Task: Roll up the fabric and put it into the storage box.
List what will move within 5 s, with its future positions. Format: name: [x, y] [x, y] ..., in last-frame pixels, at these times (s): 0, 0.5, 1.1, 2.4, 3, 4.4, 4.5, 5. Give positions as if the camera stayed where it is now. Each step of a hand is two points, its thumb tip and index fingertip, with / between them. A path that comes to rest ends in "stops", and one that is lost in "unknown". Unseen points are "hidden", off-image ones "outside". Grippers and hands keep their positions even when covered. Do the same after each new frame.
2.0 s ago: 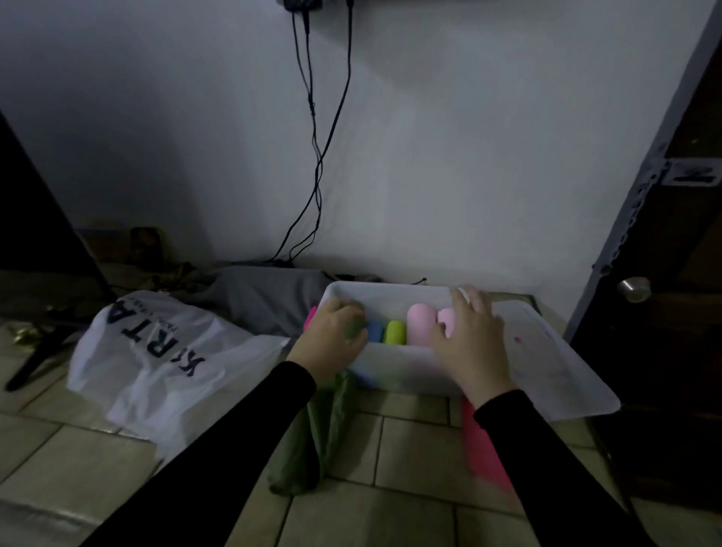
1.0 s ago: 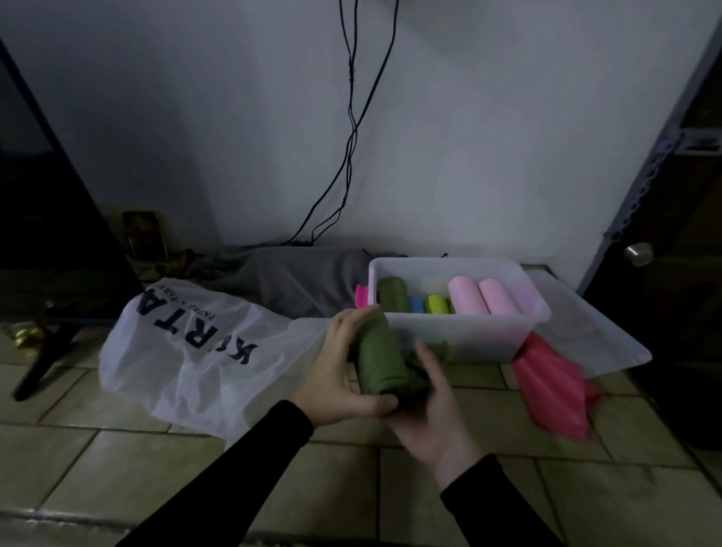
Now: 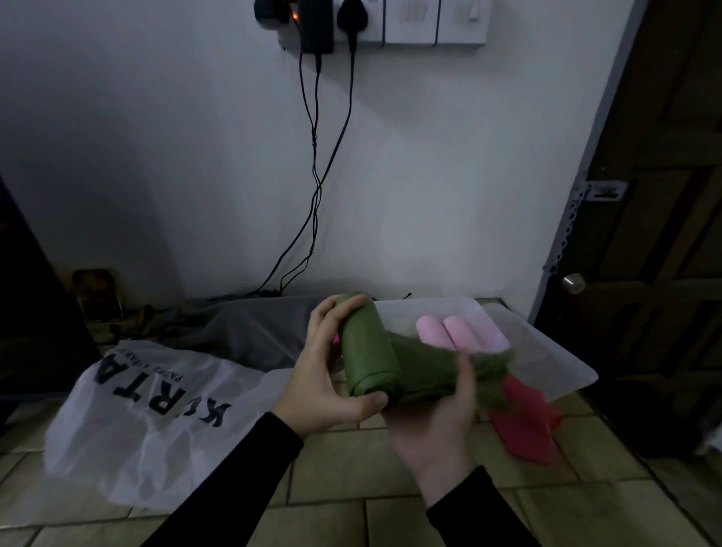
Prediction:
green fabric roll: [381, 355] [375, 357] [383, 339] [393, 328] [391, 334] [388, 372] [392, 377] [413, 336]
left hand: [389, 391]/[370, 299] [385, 400]/[361, 315] [386, 400]/[375, 335] [413, 373]/[367, 296] [415, 374]/[376, 288] [392, 408]/[390, 338] [377, 401]/[400, 327] [419, 350]/[400, 336]
right hand: [447, 344]/[404, 329] [423, 328]/[379, 328] [356, 365]/[354, 369] [389, 326]/[372, 322] [385, 330]/[368, 323] [372, 367]/[373, 371] [376, 369]/[374, 366] [428, 315]/[422, 312]

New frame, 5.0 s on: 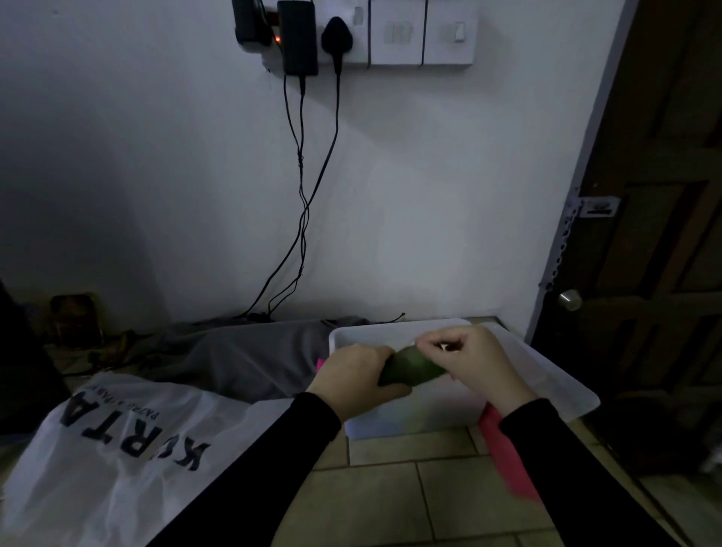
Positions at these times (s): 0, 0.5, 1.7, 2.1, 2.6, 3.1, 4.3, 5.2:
green fabric roll: [404, 367] [391, 339] [391, 366] [391, 367] [391, 359] stops
red fabric roll: [507, 456] [507, 456] [507, 456] [507, 456] [542, 441] [532, 477] [511, 380] [503, 323]
left hand: [411, 382]/[390, 366] [402, 342]/[381, 362] [396, 368]/[384, 363] [405, 363]/[389, 365] [545, 465]/[513, 416] [559, 481]/[531, 403] [486, 426]/[486, 350] [494, 387]/[501, 298]
right hand: [419, 345]/[414, 341] [475, 348]/[477, 330] [478, 354]/[478, 330] [483, 353]/[475, 338] [541, 416]/[538, 420] [553, 439]/[541, 442] [507, 344]/[514, 364] [462, 310]/[453, 313]

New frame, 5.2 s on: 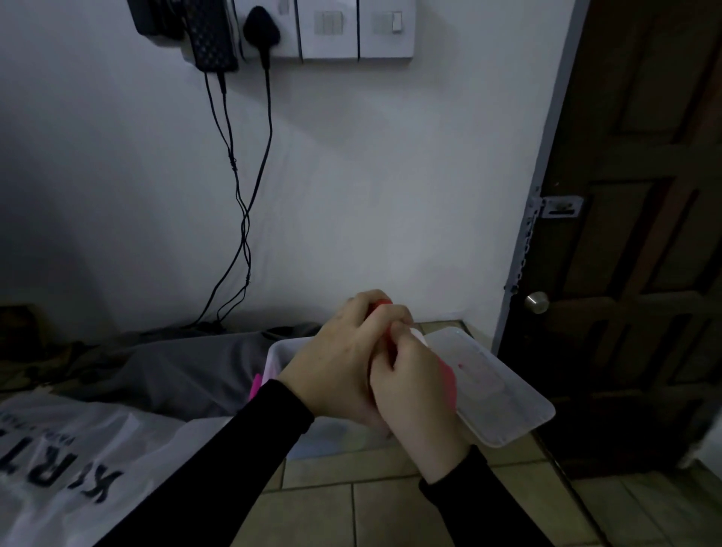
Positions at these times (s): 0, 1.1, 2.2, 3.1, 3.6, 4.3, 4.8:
red fabric roll: [395, 355] [383, 355] [397, 359] [395, 346] [387, 340] [353, 365] [357, 374]
left hand: [405, 417]/[414, 319] [418, 410]/[376, 305] [421, 423]/[391, 308] [420, 390]/[383, 298] [379, 334]/[394, 337] [346, 359]/[342, 353] [361, 370]/[354, 361]
right hand: [376, 331]/[369, 333] [375, 325]/[365, 345] [380, 346]/[381, 356] [390, 314]/[369, 335] [387, 322]/[382, 319] [422, 358]/[425, 332] [421, 360]/[433, 334]

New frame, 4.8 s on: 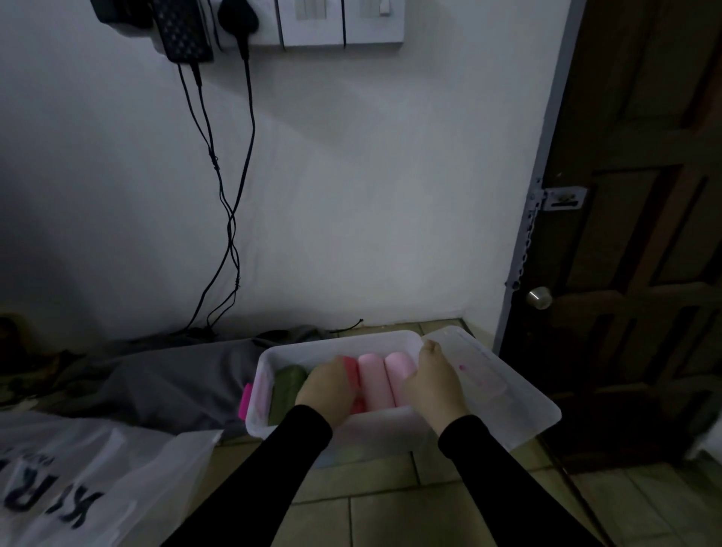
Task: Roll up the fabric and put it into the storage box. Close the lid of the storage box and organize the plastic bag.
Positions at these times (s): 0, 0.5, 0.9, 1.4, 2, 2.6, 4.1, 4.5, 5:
clear plastic storage box: [344, 404] [344, 404] [344, 404] [344, 404] [344, 404] [344, 404] [344, 404] [344, 404] [362, 405]
clear box lid with pink handle: [494, 386] [494, 386] [494, 386] [499, 393] [576, 379] [492, 406] [343, 377] [342, 377] [362, 372]
left hand: [356, 377]/[349, 368] [345, 398]/[340, 393] [365, 375]/[362, 368] [459, 407]/[453, 394] [492, 394]/[498, 395] [445, 352]/[439, 324] [292, 366]/[258, 355] [291, 364]/[262, 359] [346, 405]/[302, 364]
right hand: [419, 365]/[432, 337] [423, 373]/[431, 338] [456, 369]/[445, 371] [522, 448]/[514, 440] [618, 368]/[606, 366] [539, 312]/[541, 301] [403, 353]/[414, 346] [405, 352]/[419, 334] [408, 367]/[450, 340]

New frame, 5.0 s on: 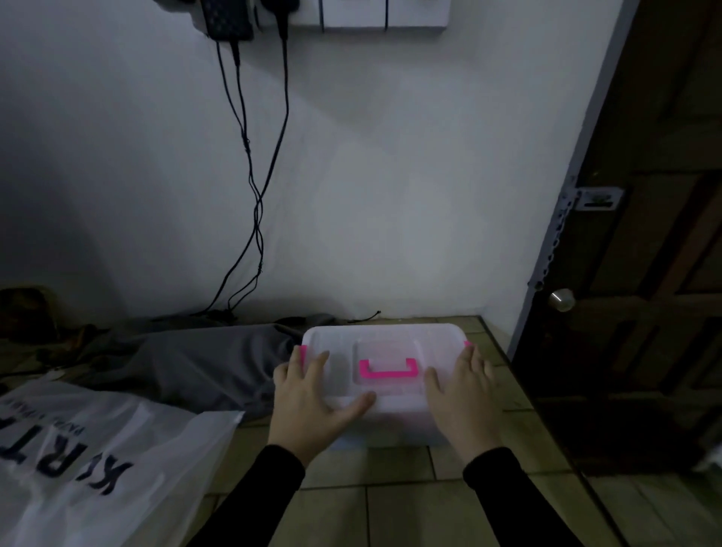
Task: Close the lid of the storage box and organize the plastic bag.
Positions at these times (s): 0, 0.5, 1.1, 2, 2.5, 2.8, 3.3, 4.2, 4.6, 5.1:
clear plastic storage box: [386, 397] [406, 346] [403, 320] stops
clear box lid with pink handle: [387, 364] [405, 318] [402, 297] stops
white printed plastic bag: [99, 462] [99, 462] [99, 462] [150, 466] [226, 435] [330, 401] [402, 424] [403, 455] [395, 464] [393, 475]
left hand: [370, 396]/[324, 353] [394, 335]/[350, 311] [391, 302]/[363, 294] [39, 457]/outside [56, 420]/[41, 452] [189, 368]/[185, 349] [306, 447]/[285, 408] [408, 434]/[395, 394] [371, 433]/[334, 405] [377, 436]/[366, 421]
right hand: [431, 362]/[475, 338] [444, 323]/[477, 307] [439, 300]/[465, 282] [153, 466]/[166, 497] [199, 428]/[203, 432] [373, 387]/[378, 410] [507, 448]/[500, 443] [410, 430]/[410, 390] [425, 429]/[427, 400] outside/[421, 525]

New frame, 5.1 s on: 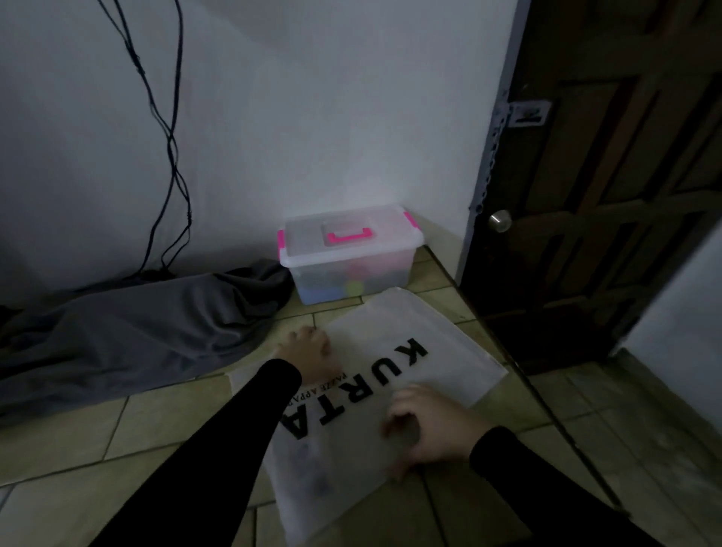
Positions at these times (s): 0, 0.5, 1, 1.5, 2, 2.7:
white printed plastic bag: [361, 400] [382, 365] [382, 335] [387, 365] [394, 360] [371, 366]
left hand: [337, 364]/[325, 354] [279, 367]/[296, 371] [306, 322]/[305, 349] [311, 359]/[308, 356] [334, 360]/[320, 317] [366, 359]/[333, 332]
right hand: [386, 468]/[381, 429] [419, 391]/[415, 392] [464, 336]/[437, 337] [459, 375]/[466, 381] [456, 373]/[445, 356] [378, 370]/[382, 328]

